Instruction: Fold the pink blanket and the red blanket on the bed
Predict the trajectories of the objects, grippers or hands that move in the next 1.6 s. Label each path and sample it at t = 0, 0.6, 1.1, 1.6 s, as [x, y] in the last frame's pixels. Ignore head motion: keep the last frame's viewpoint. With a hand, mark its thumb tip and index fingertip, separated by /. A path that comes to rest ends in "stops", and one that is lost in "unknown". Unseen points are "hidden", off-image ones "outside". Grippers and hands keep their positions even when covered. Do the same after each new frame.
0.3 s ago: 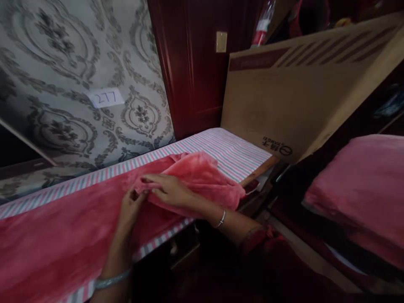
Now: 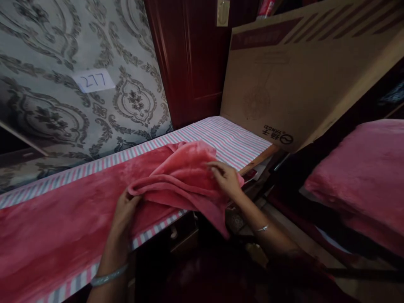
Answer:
red fleece blanket: [117, 198] [123, 201] [120, 204] [109, 211]
left hand: [145, 190]/[141, 183] [147, 194]/[146, 193] [159, 181]/[158, 181] [151, 169]/[150, 171]
right hand: [212, 168]/[206, 165] [223, 189]/[226, 185] [230, 160]/[227, 151] [198, 203]/[195, 194]

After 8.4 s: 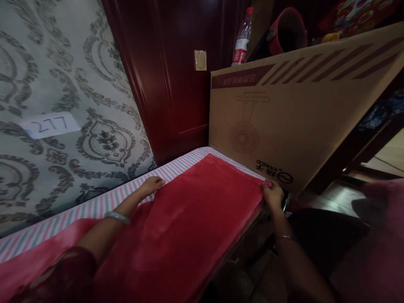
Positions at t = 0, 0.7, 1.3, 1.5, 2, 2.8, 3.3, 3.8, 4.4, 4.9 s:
red fleece blanket: [164, 240] [205, 203] [200, 212] [187, 220] [159, 236] [144, 228] [113, 259] [123, 274] [141, 264] [150, 265]
left hand: [166, 182]/[163, 188] [203, 144]/[204, 144] unknown
right hand: [263, 184]/[263, 181] [267, 172]/[267, 169] [264, 176]/[266, 173] [265, 178]/[267, 174] [263, 177]/[266, 171] [264, 177]/[266, 168] [254, 184]/[260, 172] [202, 168]/[198, 162] [205, 165]/[203, 165] unknown

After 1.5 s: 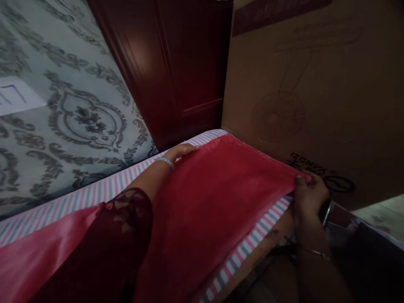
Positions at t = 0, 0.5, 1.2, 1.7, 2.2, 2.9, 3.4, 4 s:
red fleece blanket: [186, 219] [151, 241] [130, 234] [87, 274] [109, 279] [131, 267] [145, 261] [78, 302]
left hand: [199, 149]/[198, 155] [170, 175]/[168, 175] [230, 258]/[233, 255] [174, 284]/[187, 278] [30, 239]/[40, 240] [1, 242]/outside [33, 237]/[31, 241] outside
right hand: [297, 178]/[299, 172] [293, 176]/[299, 168] [297, 178]/[301, 164] [280, 188]/[292, 171] [209, 158]/[203, 150] [213, 153]/[211, 153] unknown

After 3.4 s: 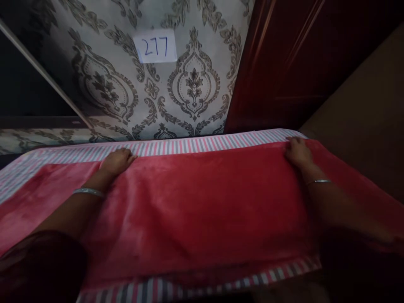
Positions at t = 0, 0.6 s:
red fleece blanket: [196, 210] [181, 212]
left hand: [136, 157]/[131, 159] [142, 269]/[147, 241]

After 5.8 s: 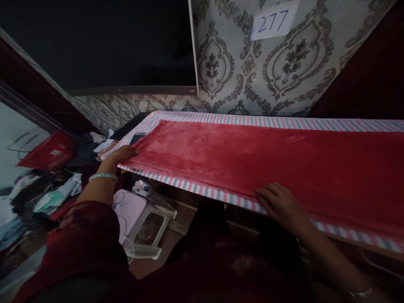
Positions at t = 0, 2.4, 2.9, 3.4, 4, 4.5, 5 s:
red fleece blanket: [278, 164] [231, 150] [233, 158] [268, 163] [256, 158] [276, 160] [277, 164]
right hand: [261, 194]/[254, 192] [348, 203]/[340, 205] [339, 198]/[343, 182] [261, 160]/[257, 147] [221, 148]/[218, 144] [225, 131]/[224, 130] [221, 127]/[223, 114]

